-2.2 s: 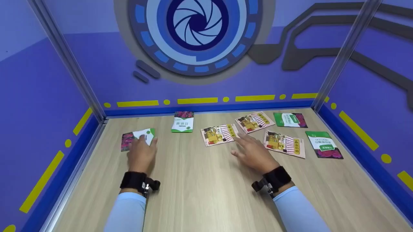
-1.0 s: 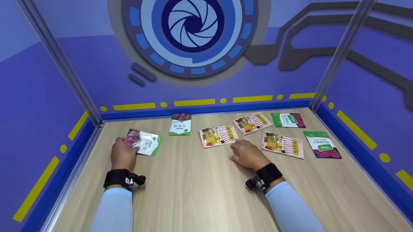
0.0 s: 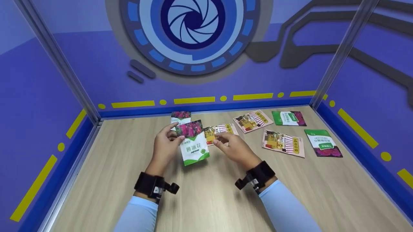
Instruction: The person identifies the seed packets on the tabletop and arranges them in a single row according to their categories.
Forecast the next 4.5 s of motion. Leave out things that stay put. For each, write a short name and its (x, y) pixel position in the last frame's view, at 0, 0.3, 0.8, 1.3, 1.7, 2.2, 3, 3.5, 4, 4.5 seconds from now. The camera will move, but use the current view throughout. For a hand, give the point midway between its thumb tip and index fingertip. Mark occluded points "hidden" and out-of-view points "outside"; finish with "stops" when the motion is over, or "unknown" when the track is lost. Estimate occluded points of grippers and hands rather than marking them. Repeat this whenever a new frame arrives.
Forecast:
white and green lupine seed packet: (193, 142) (197, 142) (200, 141) (205, 132) (205, 132) (206, 133) (205, 133) (181, 135) (152, 143) (149, 148)
left hand: (183, 132) (188, 131) (189, 132) (196, 139) (196, 140) (197, 140) (195, 141) (172, 140) (145, 146) (142, 152)
right hand: (216, 141) (213, 144) (216, 148) (221, 141) (221, 141) (222, 141) (220, 143) (225, 149) (228, 157) (229, 160)

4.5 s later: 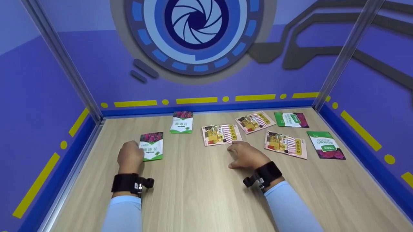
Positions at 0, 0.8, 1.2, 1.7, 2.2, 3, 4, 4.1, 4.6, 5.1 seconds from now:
white and green lupine seed packet: (151, 147) (147, 143) (144, 144) stops
white and green lupine seed packet: (182, 122) (182, 122) (182, 122) (182, 122) (183, 121) (178, 135) (168, 141) stops
left hand: (143, 151) (153, 151) (150, 152) (162, 147) (190, 144) (185, 149) (178, 154) (178, 153) stops

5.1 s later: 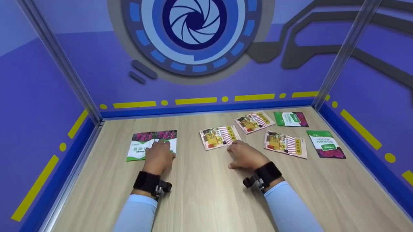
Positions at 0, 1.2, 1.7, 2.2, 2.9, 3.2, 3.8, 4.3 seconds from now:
pink succulent seed packet: (220, 137) (207, 146) (195, 140) (191, 140) stops
left hand: (175, 152) (207, 167) (203, 164) (201, 165) stops

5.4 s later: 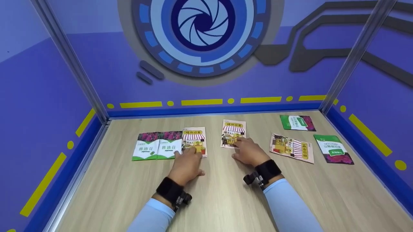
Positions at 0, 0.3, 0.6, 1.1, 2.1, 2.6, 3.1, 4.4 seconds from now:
pink succulent seed packet: (234, 134) (232, 134) (226, 137) (218, 140) stops
pink succulent seed packet: (292, 148) (292, 148) (292, 148) (292, 148) (292, 148) (292, 148) (292, 148) (245, 136)
right hand: (235, 151) (233, 153) (230, 155) (224, 159) (224, 157) (253, 142) (276, 144) (249, 151)

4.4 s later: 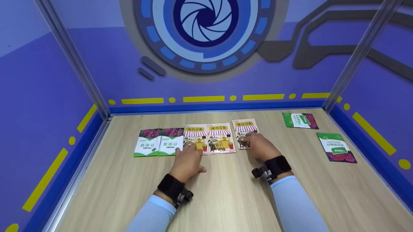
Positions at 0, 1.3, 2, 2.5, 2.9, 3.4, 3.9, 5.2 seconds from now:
green and magenta flower seed packet: (300, 121) (300, 121) (300, 121) (300, 120) (289, 124) (281, 133) (274, 137) (268, 137)
right hand: (251, 148) (248, 145) (279, 133) (282, 133) (282, 135) (278, 138) (272, 142) (279, 138)

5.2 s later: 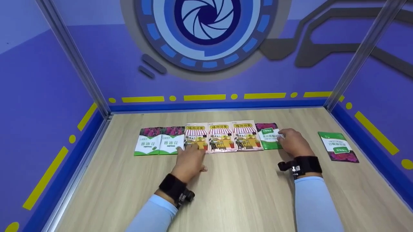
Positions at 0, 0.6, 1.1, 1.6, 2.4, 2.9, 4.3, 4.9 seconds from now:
green and magenta flower seed packet: (338, 147) (338, 147) (329, 143) (325, 142) (320, 138) (314, 135) (292, 134) (292, 134)
right hand: (280, 138) (305, 138) (310, 141) (311, 142) (310, 147) (309, 141) (295, 145) (294, 145)

